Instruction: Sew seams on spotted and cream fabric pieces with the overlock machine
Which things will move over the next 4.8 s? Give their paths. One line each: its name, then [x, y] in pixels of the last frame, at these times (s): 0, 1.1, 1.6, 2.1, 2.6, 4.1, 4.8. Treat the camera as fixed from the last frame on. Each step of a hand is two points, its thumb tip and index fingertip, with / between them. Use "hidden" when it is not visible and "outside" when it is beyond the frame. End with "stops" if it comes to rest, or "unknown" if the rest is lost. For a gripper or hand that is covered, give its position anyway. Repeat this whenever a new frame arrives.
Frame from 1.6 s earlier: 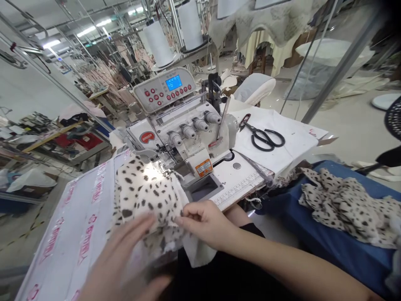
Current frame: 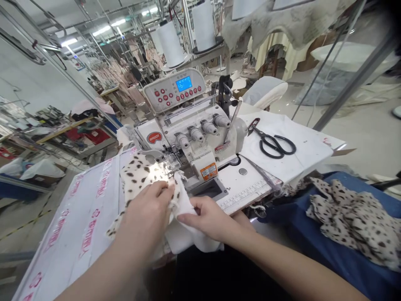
spotted fabric piece: [143, 180] [146, 190] [150, 185] [145, 187] [140, 185] [146, 186] [140, 183]
cream fabric piece: [185, 226] [176, 227] [183, 229] [188, 235] [190, 232] [186, 245] [185, 237]
left hand: [161, 201]/[173, 187] [151, 225]/[155, 221] [166, 216]/[172, 205] [175, 219]/[182, 209] [168, 204]/[175, 191] [172, 210]/[181, 197] [175, 199]/[179, 191]
right hand: [180, 218]/[184, 220] [170, 232]/[166, 226] [181, 228]/[179, 229] [184, 223]/[179, 227] [181, 205]/[180, 212] [180, 218]/[179, 225] [180, 216]/[189, 226]

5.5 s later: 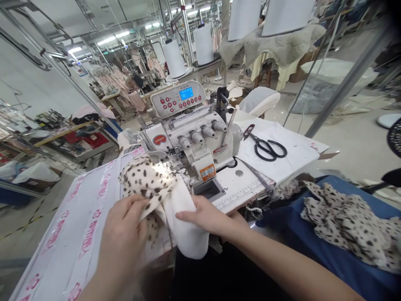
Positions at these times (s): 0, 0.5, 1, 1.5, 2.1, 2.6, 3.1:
spotted fabric piece: [145, 184] [144, 183] [141, 185] [144, 184] [145, 190] [147, 198] [150, 221]
cream fabric piece: [188, 222] [188, 233] [192, 232] [187, 222] [188, 238] [191, 236] [203, 271]
left hand: [145, 211]/[152, 202] [173, 208]/[182, 197] [177, 198]/[185, 187] [159, 211]/[164, 200] [177, 208]/[186, 203] [160, 251]/[166, 242] [180, 289]/[191, 274]
right hand: [177, 214]/[176, 211] [180, 216]/[175, 214] [182, 204]/[177, 207] [184, 211]/[183, 216] [178, 204]/[177, 213] [191, 236]/[185, 226] [211, 300]/[203, 283]

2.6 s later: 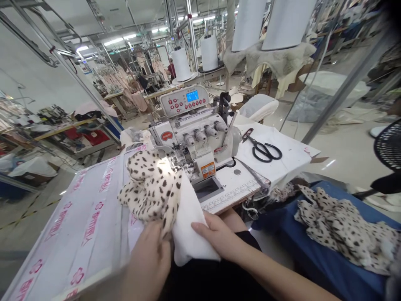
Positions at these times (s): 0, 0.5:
spotted fabric piece: [152, 188] [157, 206]
cream fabric piece: [191, 224] [203, 250]
left hand: [163, 235]/[168, 229] [182, 266]/[192, 253]
right hand: [192, 223]/[186, 216] [209, 274]/[202, 259]

